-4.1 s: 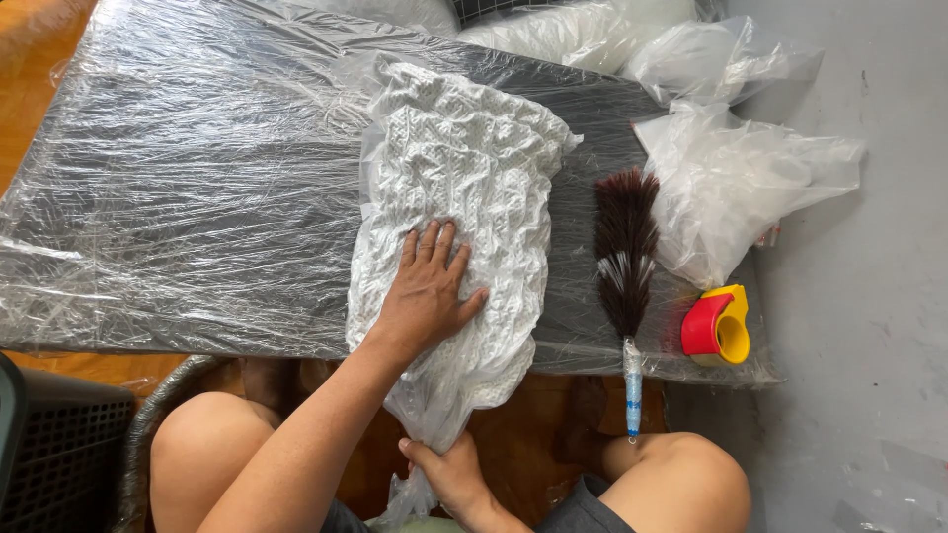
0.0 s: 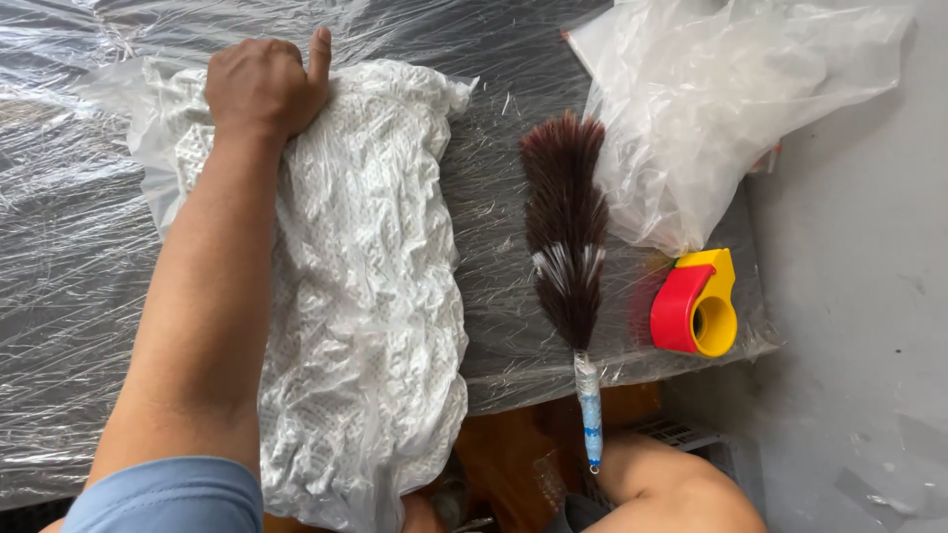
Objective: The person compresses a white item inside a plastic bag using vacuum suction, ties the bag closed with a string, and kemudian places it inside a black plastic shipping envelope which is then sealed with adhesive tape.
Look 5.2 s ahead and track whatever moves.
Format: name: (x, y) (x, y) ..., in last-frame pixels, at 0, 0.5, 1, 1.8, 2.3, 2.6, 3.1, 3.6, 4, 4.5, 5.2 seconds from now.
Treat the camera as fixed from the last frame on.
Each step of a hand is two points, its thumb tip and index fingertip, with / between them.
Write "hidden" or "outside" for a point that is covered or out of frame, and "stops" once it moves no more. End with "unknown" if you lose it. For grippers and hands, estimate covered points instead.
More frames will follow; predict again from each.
white knitted item in a clear plastic bag: (348, 289) (342, 277) (353, 276) (322, 308) (329, 300) (334, 296) (333, 287) (330, 287) (332, 289) (333, 288) (342, 283)
gray vacuum hose with nozzle: hidden hidden hidden outside (50, 518) (61, 508) (54, 511) (49, 514) (45, 514) (45, 513) (25, 532)
left hand: (325, 30)/(289, 91) (249, 44)/(217, 90) unknown

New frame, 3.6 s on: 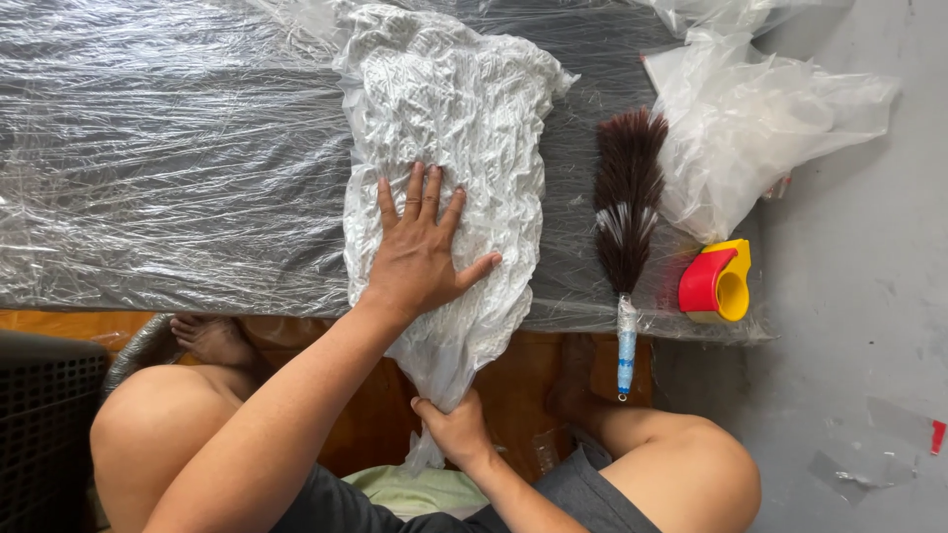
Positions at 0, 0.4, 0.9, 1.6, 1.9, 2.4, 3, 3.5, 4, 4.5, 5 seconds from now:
gray vacuum hose with nozzle: (156, 332) (151, 332) (151, 331) (147, 333) (359, 336) (347, 332) (355, 335) (159, 332) (157, 331) (365, 340) (260, 333)
left hand: (501, 259)/(463, 186) (501, 260)/(463, 187) (501, 260)/(463, 187) (482, 221)/(441, 157) (395, 140)/(332, 140) (402, 133)/(354, 156) (388, 135)/(354, 141) (559, 285)/(546, 207) (564, 276)/(545, 209) (452, 203)/(386, 153) (435, 224)/(356, 184)
right hand: (417, 399)/(434, 412) (417, 399)/(432, 410) (419, 399)/(433, 414) (422, 406)/(438, 423) (437, 405)/(451, 427) (422, 404)/(436, 425) (426, 403)/(440, 419) (421, 400)/(433, 414) (420, 396)/(431, 408) (428, 396)/(445, 416) (442, 389)/(458, 404)

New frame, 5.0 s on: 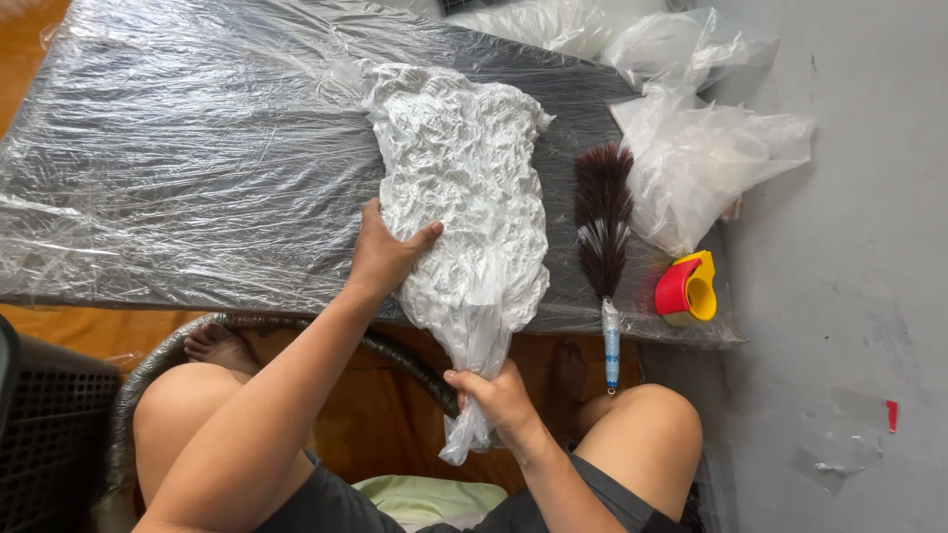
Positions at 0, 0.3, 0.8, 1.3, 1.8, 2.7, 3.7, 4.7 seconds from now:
white knitted item in a clear plastic bag: (462, 204) (460, 207) (463, 205) (455, 214) (449, 210) (449, 178) stops
gray vacuum hose with nozzle: (289, 321) (282, 324) (290, 325) (273, 325) (273, 328) (258, 338) (251, 337) (258, 332)
left hand: (441, 225)/(373, 198) (405, 215)/(358, 211) (425, 350)/(456, 354) (456, 384)/(447, 369) (435, 385)/(432, 385) (420, 387)/(439, 374) (448, 415)/(430, 408) (447, 438)/(426, 428)
right hand: (448, 374)/(462, 387) (439, 375)/(451, 381) (437, 366)/(434, 361) (438, 362)/(429, 374) (433, 345)/(438, 359) (430, 274)/(444, 281) (425, 277)/(428, 285) (433, 286)/(422, 298)

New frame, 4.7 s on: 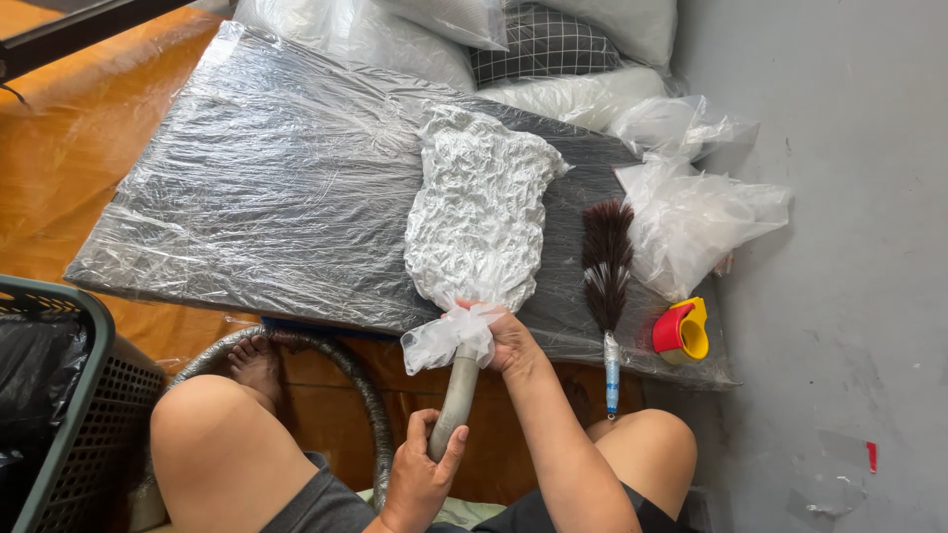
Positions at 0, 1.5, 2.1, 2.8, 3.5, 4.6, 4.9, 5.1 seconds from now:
white knitted item in a clear plastic bag: (477, 212) (488, 213) (489, 213) (492, 207) (488, 237) (491, 213) stops
gray vacuum hose with nozzle: (304, 336) (289, 330) (319, 336) (345, 352) (367, 356) stops
left hand: (464, 431)/(445, 425) (364, 380)/(382, 392) (504, 355)/(494, 365) (531, 363)/(522, 357) outside (368, 313)/(355, 300) (457, 264)/(428, 275) (465, 255)/(435, 272)
right hand: (458, 305)/(447, 314) (509, 335)/(502, 331) (506, 323)/(504, 335) (516, 324)/(521, 331) (520, 338)/(530, 337) (510, 333)/(511, 340) (517, 334)/(516, 339) (524, 331)/(525, 341)

